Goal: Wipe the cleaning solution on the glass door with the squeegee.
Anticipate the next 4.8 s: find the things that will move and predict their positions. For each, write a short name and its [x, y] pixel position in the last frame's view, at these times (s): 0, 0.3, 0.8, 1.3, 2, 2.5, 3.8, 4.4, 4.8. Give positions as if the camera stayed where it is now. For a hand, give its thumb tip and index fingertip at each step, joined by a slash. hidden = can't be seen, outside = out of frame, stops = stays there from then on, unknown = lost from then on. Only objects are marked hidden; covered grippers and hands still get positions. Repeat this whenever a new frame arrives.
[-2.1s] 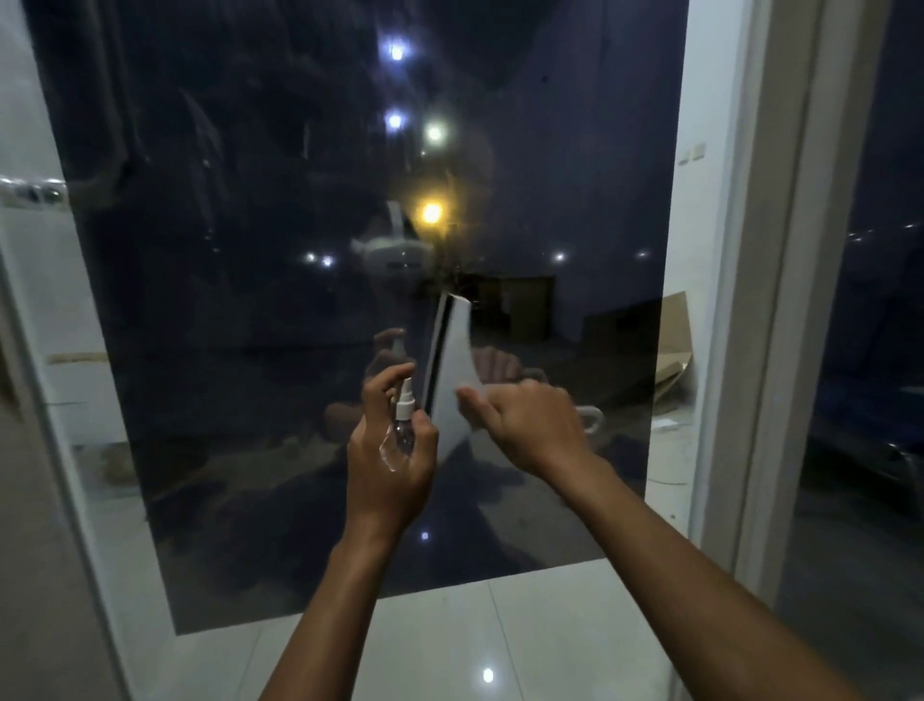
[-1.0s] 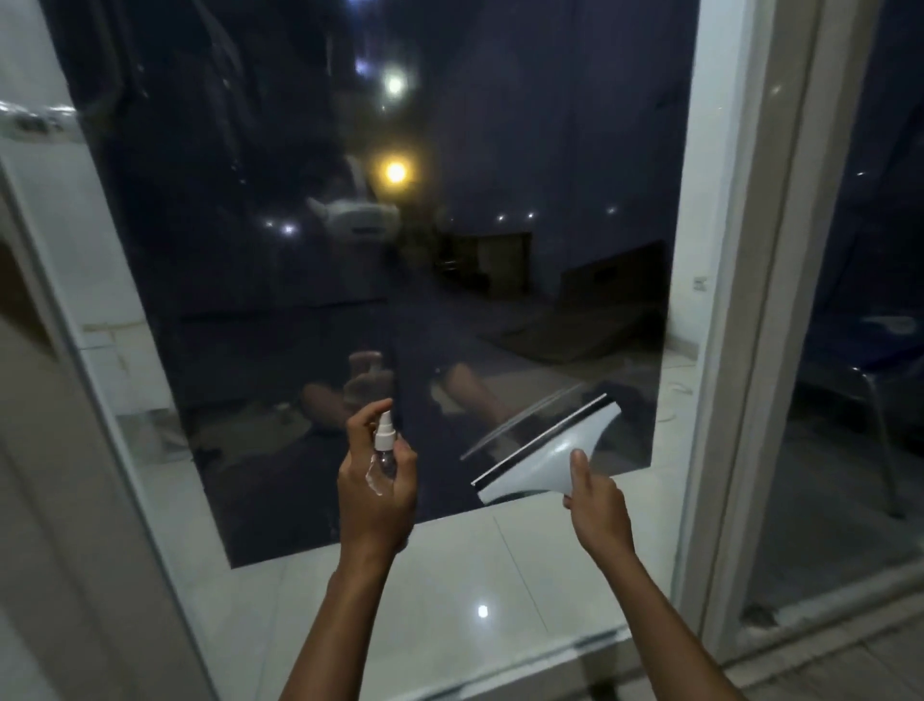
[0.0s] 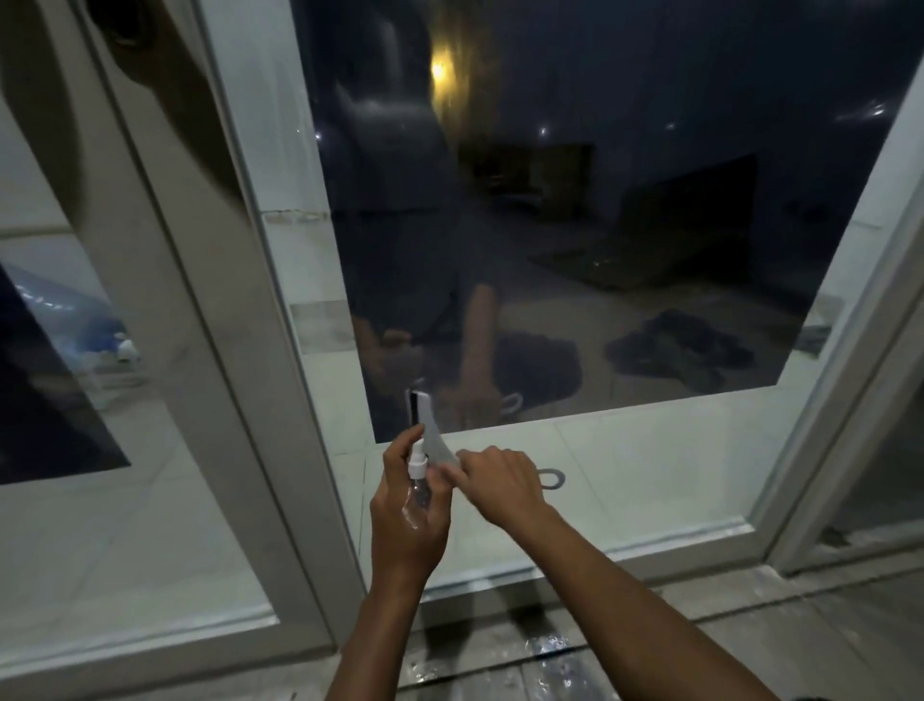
small clear spray bottle: [417, 490] [439, 480] [432, 438] [400, 405] [361, 189] [353, 128] outside outside [367, 0]
white squeegee with black blade: [437, 449] [603, 415] [464, 398] [607, 353] [503, 316] [396, 172] [401, 138] [525, 19] [640, 34]
left hand: [438, 464]/[424, 428] [455, 459]/[448, 421] [456, 413]/[442, 377] [422, 379]/[412, 344] [382, 164]/[366, 106] [379, 98]/[354, 10] outside outside outside
right hand: [451, 474]/[465, 463] [605, 418]/[626, 432] [470, 404]/[511, 426] [602, 357]/[641, 383] [502, 305]/[549, 337] [380, 168]/[410, 188] [391, 142]/[454, 159] outside/[567, 43] outside/[680, 65]

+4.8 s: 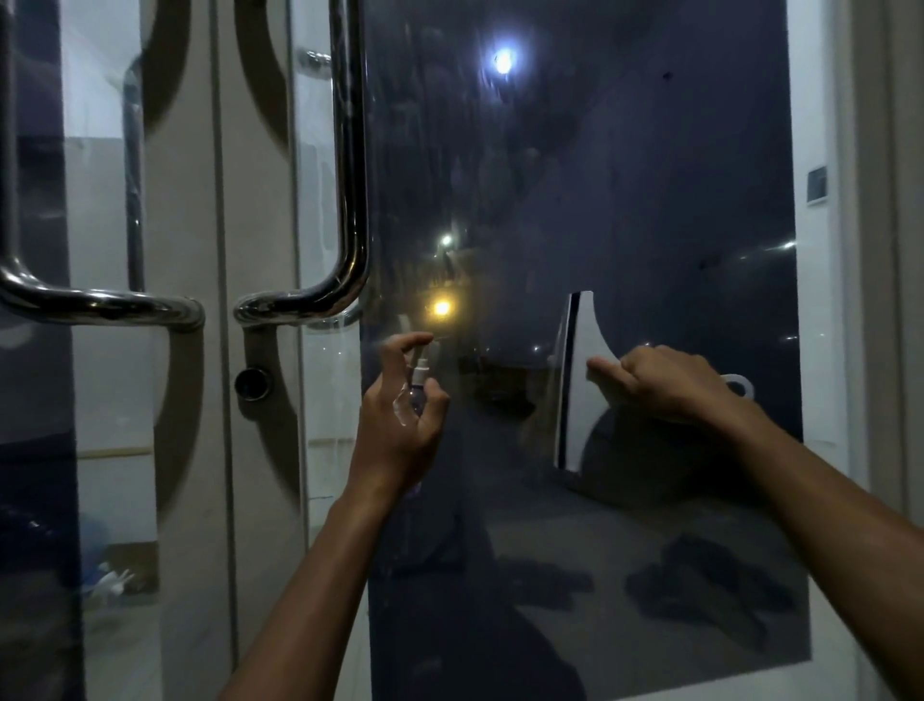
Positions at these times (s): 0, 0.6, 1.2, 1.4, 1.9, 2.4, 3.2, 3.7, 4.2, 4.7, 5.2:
small clear spray bottle: [414, 393] [407, 362] [436, 479] [418, 512] [361, 614] [336, 684] outside outside [327, 656] [306, 554] [307, 456]
white squeegee with black blade: [592, 382] [492, 267] [545, 529] [547, 536] [473, 543] [443, 646] [364, 645] [470, 645] [349, 587] [443, 518] [371, 421]
left hand: [433, 376]/[431, 338] [422, 342]/[419, 302] [457, 459]/[449, 420] [435, 492]/[427, 451] [382, 583]/[366, 540] [360, 647]/[349, 603] [350, 700]/[338, 657] [357, 690]/[342, 646] [348, 618]/[331, 581] [327, 524]/[309, 485] [321, 436]/[309, 394]
right hand: [588, 357]/[624, 396] [503, 255]/[484, 298] [552, 530]/[532, 585] [558, 535]/[536, 593] [482, 548]/[459, 598] [446, 657]/outside [370, 652]/[413, 668] [469, 651]/[510, 688] [350, 590]/[398, 605] [438, 512]/[480, 543] [369, 406]/[404, 421]

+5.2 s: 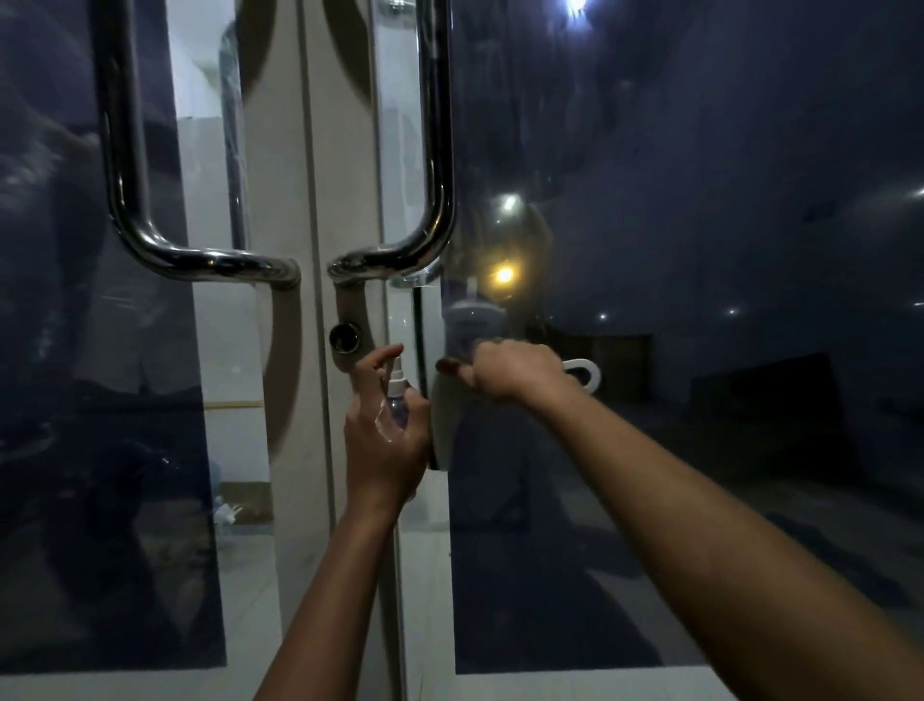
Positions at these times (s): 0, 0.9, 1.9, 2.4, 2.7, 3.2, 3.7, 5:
small clear spray bottle: [396, 405] [413, 322] outside outside outside outside outside outside
white squeegee with black blade: [450, 376] [487, 295] [528, 191] [439, 142] [595, 133] outside [552, 217] [601, 249]
left hand: [408, 386]/[396, 346] [423, 302]/[417, 256] outside outside outside outside outside [518, 1]/outside
right hand: [449, 361]/[481, 377] [483, 274]/[518, 296] [527, 172]/[570, 210] [459, 124]/[473, 156] [591, 112]/[636, 159] outside [568, 206]/[530, 256] [613, 235]/[597, 290]

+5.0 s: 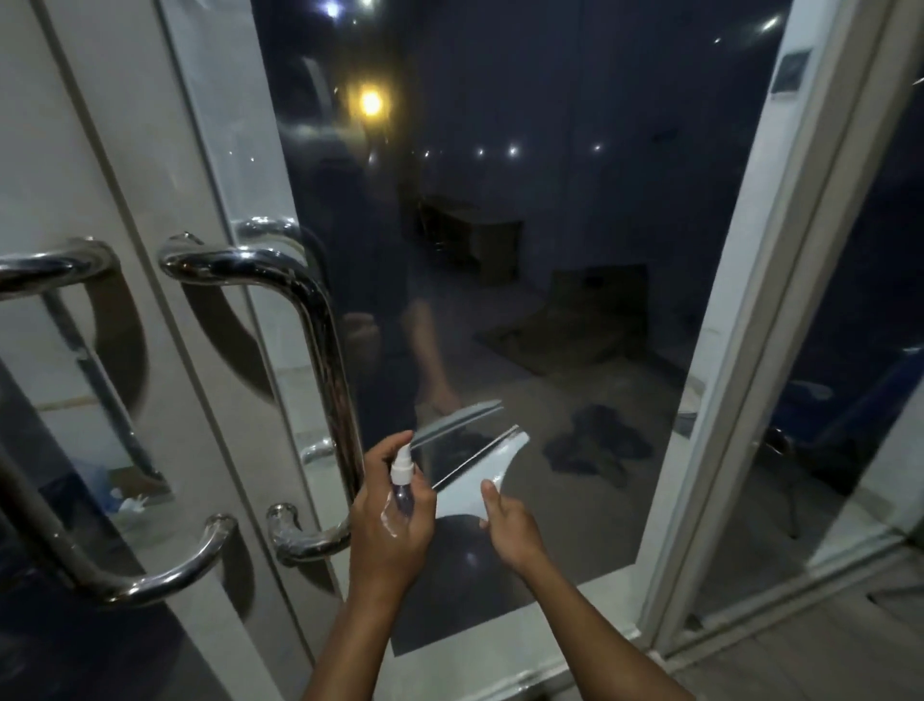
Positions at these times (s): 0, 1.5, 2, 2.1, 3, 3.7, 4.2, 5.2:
small clear spray bottle: [401, 496] [537, 371] [525, 363] [523, 370] [519, 301] [559, 356] [623, 370] [563, 442]
white squeegee with black blade: [478, 484] [557, 327] [531, 371] [532, 408] [540, 325] [632, 318] [645, 367] [565, 460]
left hand: [421, 470]/[413, 433] [547, 354]/[537, 318] [533, 346]/[528, 311] [530, 355]/[528, 317] [531, 286]/[528, 246] [570, 342]/[563, 306] [631, 358]/[629, 326] [570, 426]/[558, 395]
right hand: [486, 481]/[475, 521] [568, 326]/[579, 362] [535, 379]/[508, 406] [540, 413]/[516, 432] [547, 327]/[517, 361] [649, 318]/[617, 353] [659, 363]/[634, 398] [579, 458]/[557, 484]

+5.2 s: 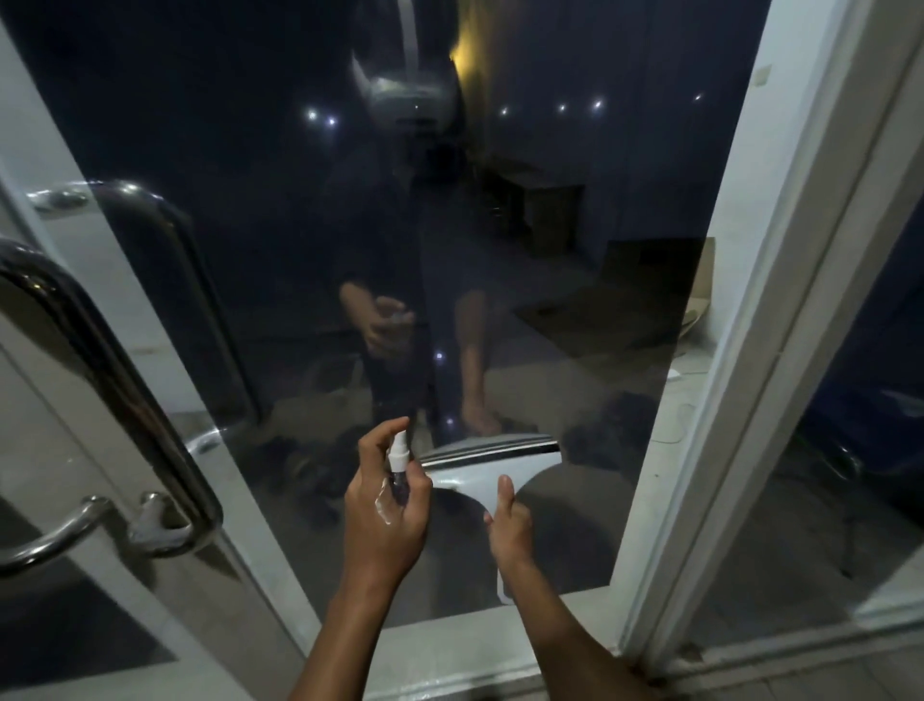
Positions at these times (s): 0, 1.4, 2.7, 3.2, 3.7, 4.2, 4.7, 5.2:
small clear spray bottle: [397, 480] [339, 547] [270, 620] [300, 669] outside outside outside [397, 665]
white squeegee with black blade: [491, 478] [422, 411] [367, 558] [354, 539] [387, 633] [342, 592] [384, 671] [383, 629]
left hand: [413, 460]/[405, 420] [362, 527]/[349, 494] [290, 597]/[279, 573] [313, 649]/[302, 627] [320, 696]/[310, 684] outside/[280, 699] outside [413, 652]/[401, 639]
right hand: [504, 479]/[479, 504] [432, 415]/[407, 433] [362, 568]/[357, 566] [360, 544]/[346, 568] [383, 646]/[375, 650] [344, 601]/[334, 615] [387, 678]/[386, 696] [404, 645]/[412, 633]

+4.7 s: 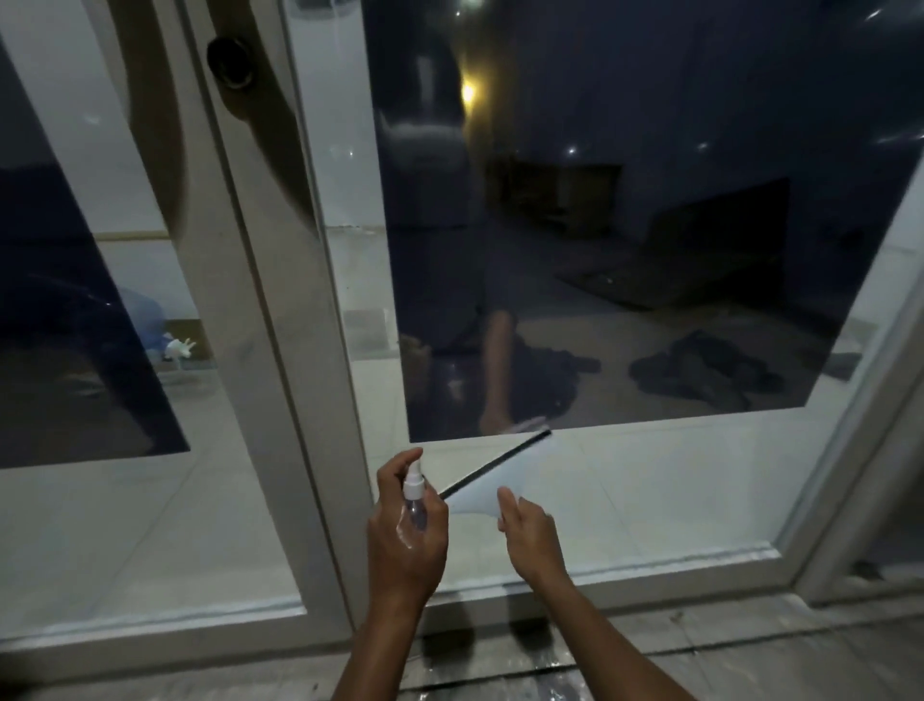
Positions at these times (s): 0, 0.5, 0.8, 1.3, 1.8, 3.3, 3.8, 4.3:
small clear spray bottle: [414, 507] [585, 350] [607, 331] [586, 342] [604, 361] [576, 485] [593, 525] [615, 566]
white squeegee with black blade: [495, 484] [508, 397] [534, 356] [617, 315] [738, 355] [665, 444] [688, 456] [669, 545]
left hand: [432, 484]/[425, 449] [611, 331]/[598, 296] [636, 307]/[618, 273] [613, 325]/[598, 287] [621, 347]/[623, 311] [591, 465]/[584, 439] [606, 507]/[599, 481] [626, 549]/[619, 521]
right hand: [503, 487]/[495, 525] [543, 414]/[549, 410] [576, 393]/[582, 399] [624, 309]/[661, 348] [747, 348]/[763, 394] [672, 444]/[688, 466] [701, 453]/[681, 491] [684, 545]/[659, 570]

